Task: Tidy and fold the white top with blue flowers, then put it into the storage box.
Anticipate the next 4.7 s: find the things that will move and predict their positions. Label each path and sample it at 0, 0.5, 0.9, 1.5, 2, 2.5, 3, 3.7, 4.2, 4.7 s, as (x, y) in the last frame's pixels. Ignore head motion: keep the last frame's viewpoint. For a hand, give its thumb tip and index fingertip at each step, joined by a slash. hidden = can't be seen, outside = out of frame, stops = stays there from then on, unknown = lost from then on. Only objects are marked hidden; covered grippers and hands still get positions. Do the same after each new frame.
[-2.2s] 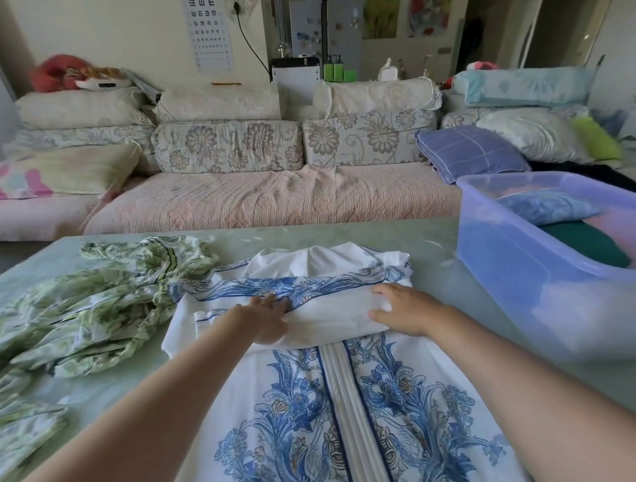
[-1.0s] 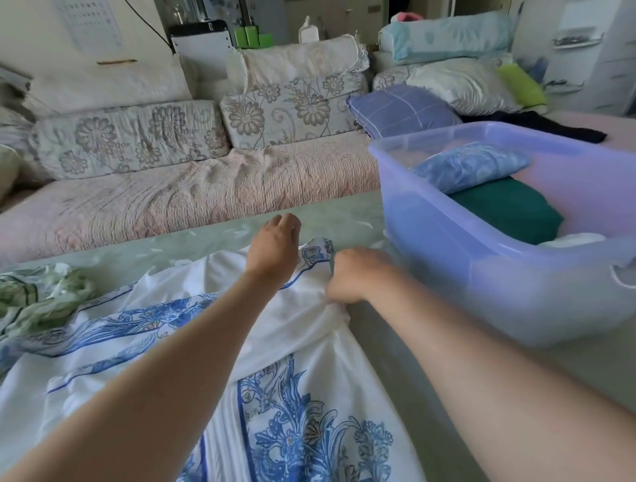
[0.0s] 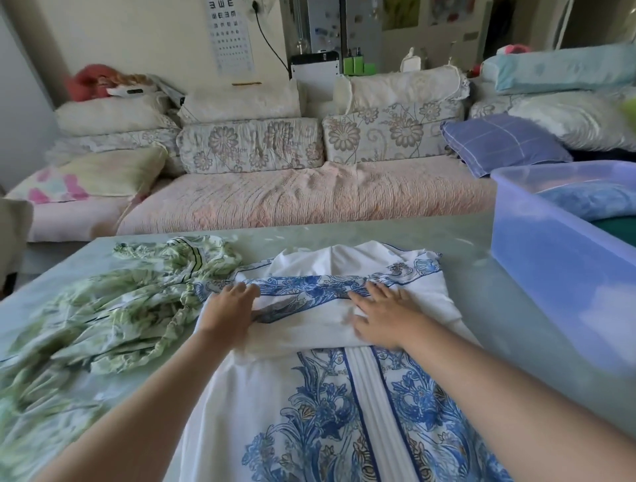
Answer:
white top with blue flowers: (348, 363) (342, 364) (337, 362) (353, 355) (360, 355) (364, 353) (367, 354) (363, 371) (367, 391) (372, 406)
left hand: (263, 308)/(257, 292) (212, 329)/(198, 320) (230, 317)/(230, 311) (279, 284)/(304, 284) (320, 310)/(308, 281) (322, 280)/(310, 265) (302, 278)/(287, 261) (293, 378)/(274, 363) (254, 376)/(253, 389) (340, 480)/(353, 452)
right hand: (352, 315)/(350, 286) (261, 342)/(251, 321) (252, 352)/(252, 326) (336, 290)/(341, 274) (319, 281)/(326, 263) (357, 269)/(356, 253) (326, 289)/(329, 264) (331, 396)/(302, 344) (321, 458)/(303, 428) (375, 424)/(379, 387)

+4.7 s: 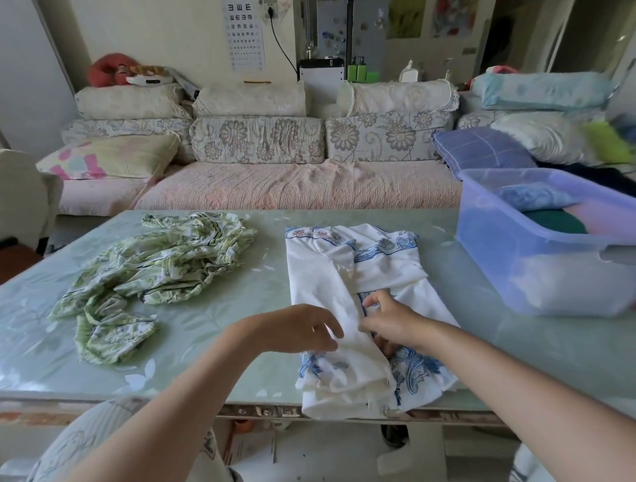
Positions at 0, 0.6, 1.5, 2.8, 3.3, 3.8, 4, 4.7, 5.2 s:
white top with blue flowers: (358, 313) (361, 313) (360, 317) (360, 310) (363, 307) (366, 299) (359, 293) (340, 297) (336, 298)
left hand: (335, 347)/(344, 337) (297, 363)/(319, 365) (350, 321)/(349, 308) (347, 302)/(342, 266) (359, 265)/(351, 245) (367, 251)/(362, 245) (340, 216)/(344, 218) (299, 241)/(294, 227) (278, 243)/(283, 237)
right hand: (359, 327)/(363, 309) (398, 338)/(356, 325) (363, 320)/(361, 310) (355, 289)/(347, 262) (403, 260)/(409, 254) (402, 252)/(398, 248) (357, 236)/(355, 230) (344, 242)/(339, 223) (322, 252)/(328, 230)

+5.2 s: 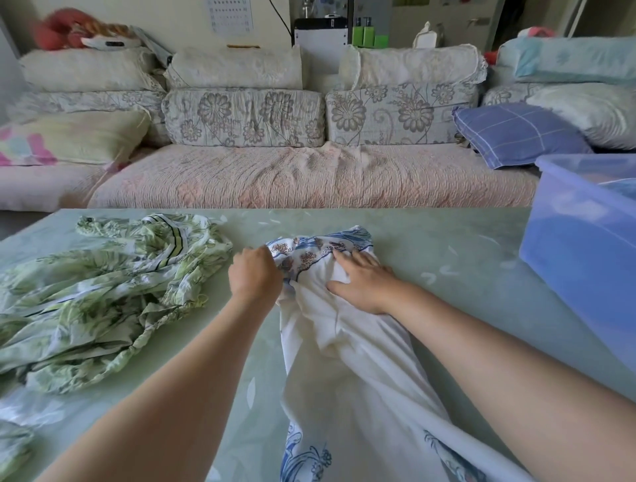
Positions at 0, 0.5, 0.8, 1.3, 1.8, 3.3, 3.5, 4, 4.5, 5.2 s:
white top with blue flowers: (348, 353) (339, 350) (336, 345) (352, 330) (354, 338) (369, 407) (371, 399) (363, 389) (360, 385) (359, 377)
left hand: (260, 267)/(268, 256) (310, 281)/(296, 255) (290, 279)/(286, 252) (307, 251)/(308, 226) (334, 279)/(330, 258) (344, 409)/(327, 408) (377, 477)/(376, 411) (371, 449)/(338, 438) (274, 410)/(271, 413) (346, 391)/(323, 393)
right hand: (326, 283)/(335, 246) (334, 280)/(339, 250) (345, 271)/(348, 255) (370, 250)/(363, 233) (349, 284)/(343, 264) (419, 446)/(379, 430) (415, 463)/(392, 395) (406, 420)/(374, 363) (349, 462)/(339, 372) (383, 374)/(356, 343)

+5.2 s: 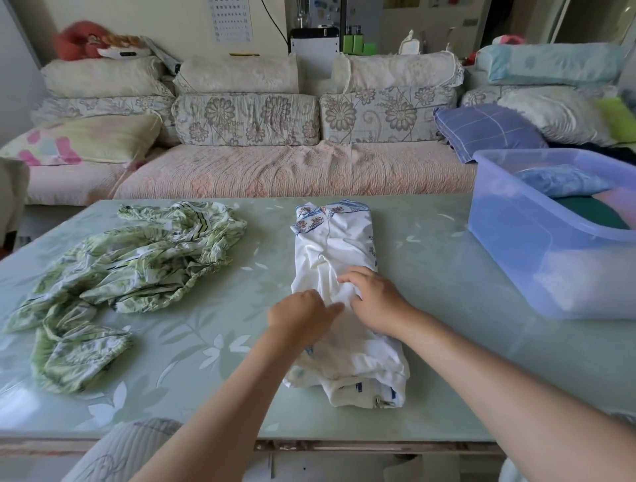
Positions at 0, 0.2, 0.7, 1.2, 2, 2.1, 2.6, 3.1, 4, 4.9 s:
left hand: (331, 304)/(317, 309) (326, 304)/(321, 307) (313, 277)/(315, 267) (337, 299)/(333, 270) (331, 401)/(333, 332) (331, 407)/(334, 335) (313, 360)/(328, 332) (323, 362)/(333, 338) (313, 271)/(314, 276) (352, 321)/(342, 277)
right hand: (356, 295)/(339, 279) (358, 295)/(338, 279) (329, 321)/(333, 280) (336, 323)/(337, 276) (376, 391)/(338, 344) (376, 384)/(333, 345) (351, 386)/(325, 339) (379, 357)/(378, 349) (371, 278)/(373, 264) (345, 332)/(337, 293)

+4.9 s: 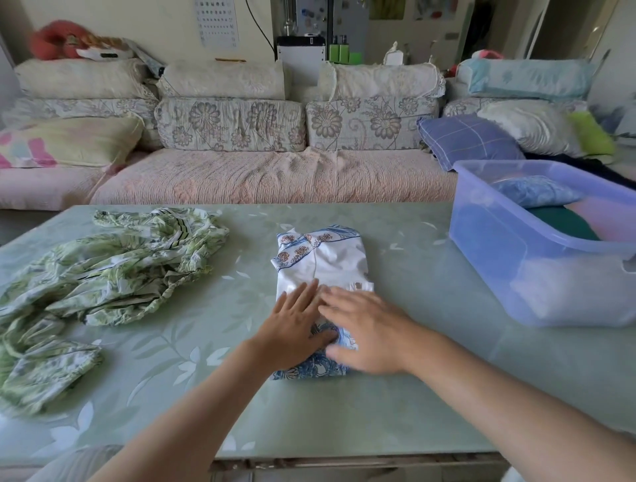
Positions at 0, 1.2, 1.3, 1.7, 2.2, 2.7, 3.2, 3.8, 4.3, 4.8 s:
white top with blue flowers: (323, 298) (331, 296) (333, 297) (330, 297) (335, 297) (332, 284) (328, 285) (339, 292) (342, 295) (324, 301)
left hand: (334, 332)/(324, 286) (282, 354)/(305, 332) (276, 358)/(302, 336) (309, 370)/(335, 309) (277, 304)/(299, 303) (351, 304)/(344, 274) (323, 331)/(301, 276) (310, 298)/(319, 291) (323, 282)/(330, 259) (303, 288)/(296, 272)
right hand: (326, 344)/(319, 303) (405, 336)/(376, 305) (410, 338)/(380, 308) (378, 351)/(351, 298) (373, 303)/(381, 308) (372, 271)/(374, 277) (346, 320)/(348, 274) (375, 292)/(380, 293) (377, 266)/(374, 250) (342, 281)/(341, 260)

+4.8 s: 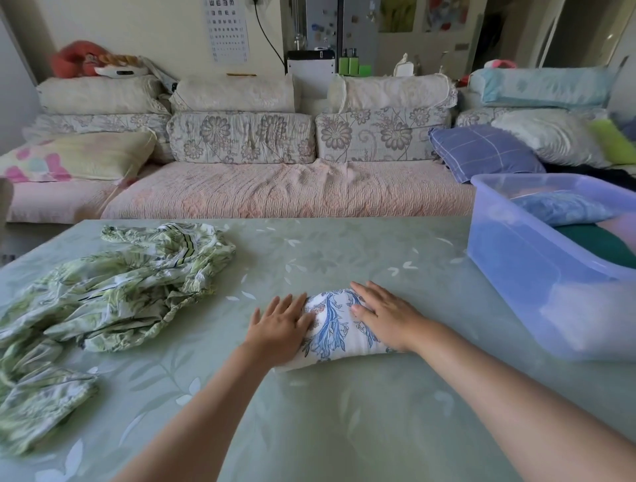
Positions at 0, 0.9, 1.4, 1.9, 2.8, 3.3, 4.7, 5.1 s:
white top with blue flowers: (333, 326) (342, 317) (343, 307) (540, 199) (597, 239) (622, 271) outside (624, 263)
left hand: (310, 312)/(304, 293) (307, 333)/(323, 288) (300, 313)/(331, 285) (467, 210)/(499, 175) (583, 246)/(563, 213) (590, 253)/(582, 256) (597, 267)/(585, 274) (599, 208)/(601, 207)
right hand: (353, 304)/(351, 281) (379, 339)/(354, 279) (385, 308)/(350, 283) (598, 221)/(547, 177) (630, 256)/(589, 213) outside/(608, 233) outside/(617, 252) (619, 213)/(598, 214)

